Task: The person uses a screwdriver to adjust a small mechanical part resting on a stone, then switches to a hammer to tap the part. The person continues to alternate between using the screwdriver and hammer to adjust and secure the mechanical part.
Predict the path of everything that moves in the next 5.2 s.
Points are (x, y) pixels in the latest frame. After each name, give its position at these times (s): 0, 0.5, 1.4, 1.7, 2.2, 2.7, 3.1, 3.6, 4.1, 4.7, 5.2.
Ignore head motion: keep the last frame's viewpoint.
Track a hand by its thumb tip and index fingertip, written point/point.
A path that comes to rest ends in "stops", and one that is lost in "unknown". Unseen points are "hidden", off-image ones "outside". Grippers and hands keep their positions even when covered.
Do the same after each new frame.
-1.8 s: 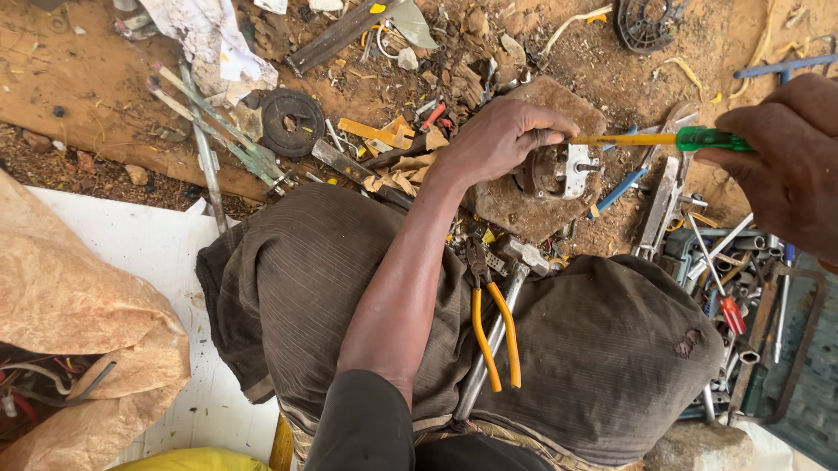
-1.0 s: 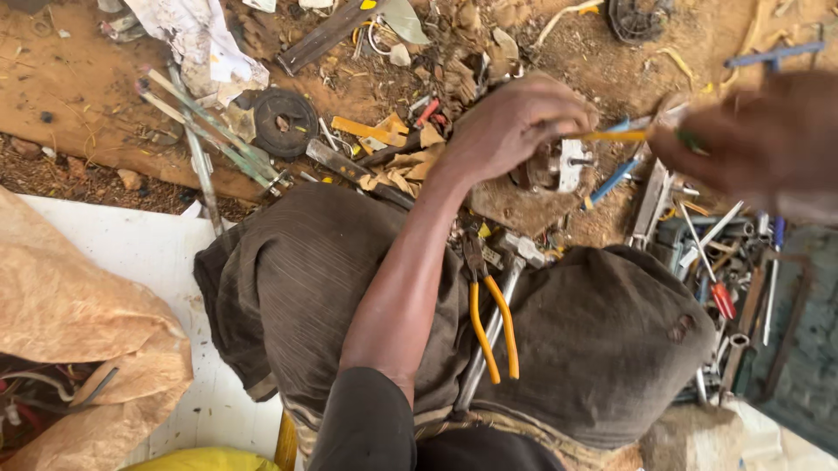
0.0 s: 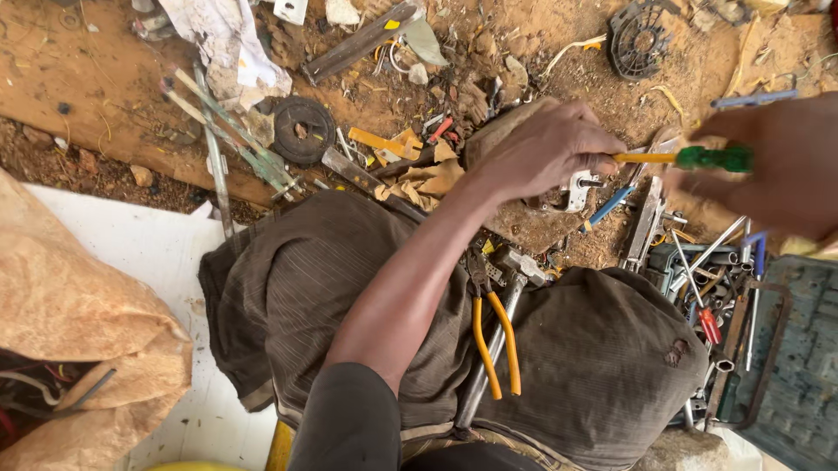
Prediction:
green-handled screwdriver with yellow shaft: (673, 158) (666, 161) (659, 158) (656, 165) (673, 167) (669, 162) (671, 154) (679, 174) (679, 171) (682, 171) (671, 160)
left hand: (611, 170)/(621, 167) (581, 169)/(601, 160) (573, 167)/(590, 160) (577, 178)/(593, 155) (573, 175)/(591, 160) (577, 171)/(593, 156) (573, 153)/(590, 149) (535, 158)/(572, 158) (532, 161)/(563, 157) (532, 159)/(565, 157) (597, 169)/(612, 158)
right hand: (676, 181)/(690, 135) (683, 176)/(688, 164) (689, 184)/(707, 144) (701, 163)/(697, 155) (683, 164)/(674, 136) (692, 176)/(699, 165) (697, 194)/(670, 159) (699, 189)/(701, 169) (704, 171)/(707, 178) (703, 169)/(710, 177) (692, 177)/(698, 139)

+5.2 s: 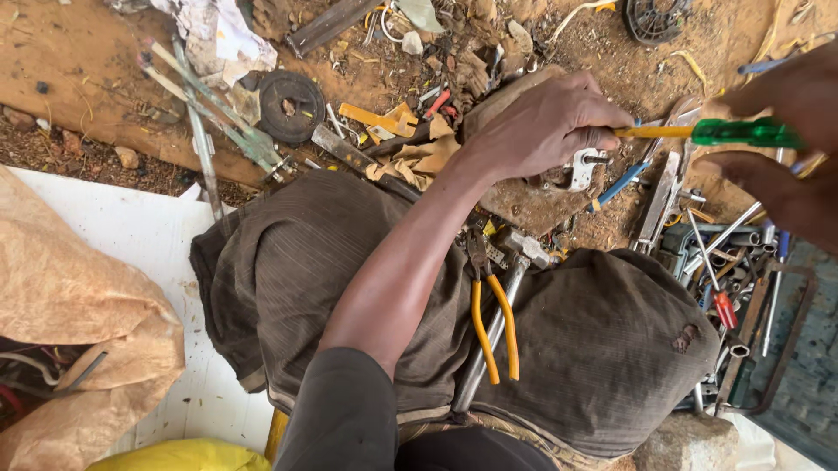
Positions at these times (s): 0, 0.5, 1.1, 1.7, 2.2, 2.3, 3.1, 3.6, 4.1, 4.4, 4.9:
green-handled screwdriver with yellow shaft: (689, 132) (693, 119) (677, 142) (686, 128) (687, 132) (687, 132) (686, 128) (693, 141) (710, 146) (705, 141) (696, 136)
left hand: (608, 144)/(624, 132) (606, 146)/(613, 129) (596, 137)/(613, 138) (597, 134)/(620, 125) (599, 139)/(615, 141) (598, 139)/(614, 132) (591, 143)/(605, 134) (588, 146)/(582, 129) (567, 133)/(583, 135) (562, 131)/(578, 134) (562, 129)/(575, 136)
right hand: (712, 152)/(719, 108) (730, 146)/(730, 117) (709, 185)/(728, 125) (729, 124)/(751, 120) (725, 145)/(741, 128) (723, 159)/(741, 134) (719, 147)/(717, 126) (620, 123)/(650, 112) (662, 123)/(702, 119) (655, 118)/(691, 124) (643, 120)/(670, 119)

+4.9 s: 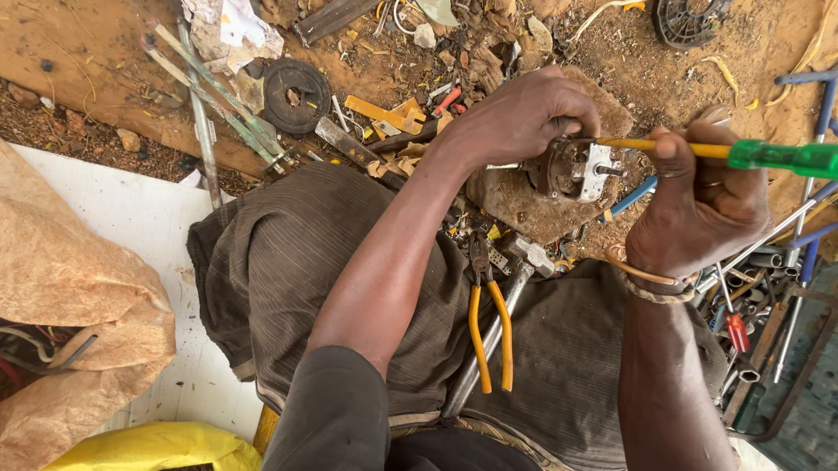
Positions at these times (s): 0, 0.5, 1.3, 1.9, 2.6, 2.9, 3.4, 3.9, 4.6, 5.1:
green-handled screwdriver with yellow shaft: (723, 153) (721, 144) (725, 149) (725, 156) (724, 157) (726, 160) (721, 147) (728, 149) (683, 138) (480, 243)
left hand: (579, 134)/(592, 142) (560, 68)/(576, 48) (560, 107)/(570, 111) (578, 145)/(573, 142) (557, 133)/(575, 143) (557, 89)/(577, 91) (540, 85)/(569, 68) (519, 85)/(545, 67) (558, 108)/(573, 106) (583, 115)/(573, 124)
right hand: (666, 131)/(695, 132) (663, 135)/(695, 124) (664, 141)/(701, 123) (657, 143)/(702, 122) (652, 134)/(682, 125) (659, 129)/(689, 119) (663, 129)/(695, 119) (652, 135)/(683, 128) (656, 144)/(664, 136) (463, 285)/(486, 224)

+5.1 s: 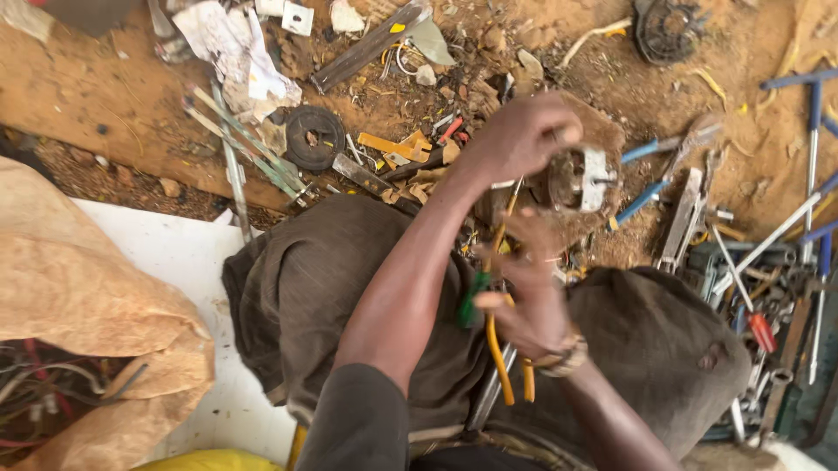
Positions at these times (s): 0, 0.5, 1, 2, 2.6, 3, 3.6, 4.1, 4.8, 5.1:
green-handled screwdriver with yellow shaft: (490, 259) (549, 287) (690, 381) (727, 190) (727, 184) (720, 177) (711, 161) (700, 162) (730, 161) (729, 162)
left hand: (577, 133)/(569, 142) (525, 128)/(540, 104) (556, 145)/(580, 110) (560, 190)/(591, 157) (560, 188)/(593, 161) (557, 188)/(587, 159) (560, 188)/(590, 157) (556, 189)/(583, 157) (565, 175)/(579, 160) (569, 171)/(576, 162)
right hand: (477, 300)/(494, 241) (523, 309)/(551, 282) (682, 403)/(714, 408) (764, 207)/(811, 203) (776, 197)/(817, 185) (743, 193)/(783, 181) (736, 168)/(765, 162) (732, 192)/(761, 157) (679, 150)/(716, 145) (677, 138)/(725, 148)

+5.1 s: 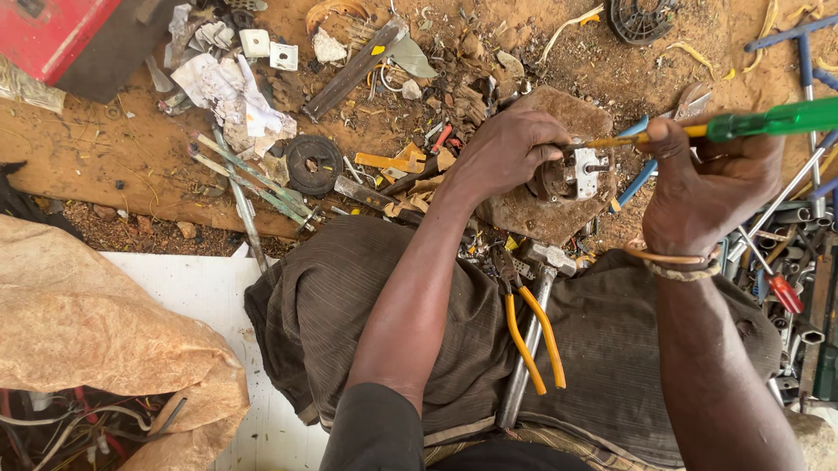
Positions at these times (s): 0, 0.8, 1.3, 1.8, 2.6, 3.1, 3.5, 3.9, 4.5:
green-handled screwdriver with yellow shaft: (712, 128) (703, 136) (696, 137) (699, 131) (698, 132) (701, 116) (764, 204) (733, 260) (700, 246)
small metal motor with white bracket: (566, 173) (567, 176) (567, 175) (567, 175) (567, 175) (567, 173) (565, 172) (552, 162) (536, 159)
left hand: (561, 158)/(566, 148) (560, 153)/(567, 145) (556, 162)/(566, 153) (556, 164)/(565, 146) (556, 162)/(565, 145) (555, 158)/(566, 145) (555, 158)/(552, 151) (537, 150)/(546, 138) (515, 135)/(514, 127)
right hand: (658, 112)/(707, 115) (633, 131)/(669, 137) (645, 128)/(667, 118) (638, 127)/(662, 117) (638, 129)/(654, 117) (631, 124)/(656, 106) (731, 208)/(746, 195) (717, 261)/(722, 254) (683, 251)/(684, 243)

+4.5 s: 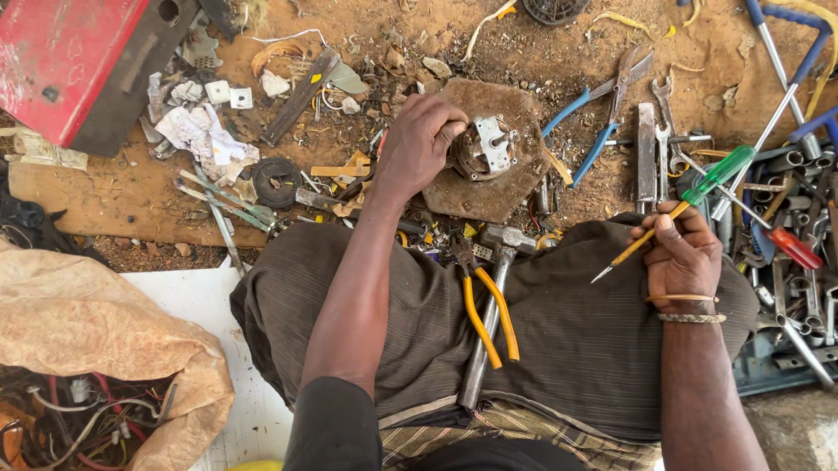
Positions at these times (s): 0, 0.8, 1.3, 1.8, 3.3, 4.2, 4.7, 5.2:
green-handled screwdriver with yellow shaft: (681, 209) (681, 209) (673, 202) (652, 184) (646, 183) (623, 165) (618, 166) (597, 172)
small metal motor with white bracket: (482, 148) (484, 152) (478, 145) (478, 145) (488, 154) (498, 154) (502, 153) (507, 153)
left hand: (460, 129)/(460, 122) (471, 144)/(468, 133) (381, 149)/(384, 156) outside (495, 205)/(523, 119) (499, 177)/(541, 170) (503, 173)/(545, 172) (509, 177)/(546, 172)
right hand: (664, 218)/(665, 210) (662, 223)/(662, 213) (663, 209)/(659, 202) (643, 194)/(641, 185) (652, 170)/(724, 151) (623, 165)/(693, 149) (627, 162)/(691, 139) (603, 173)/(630, 153)

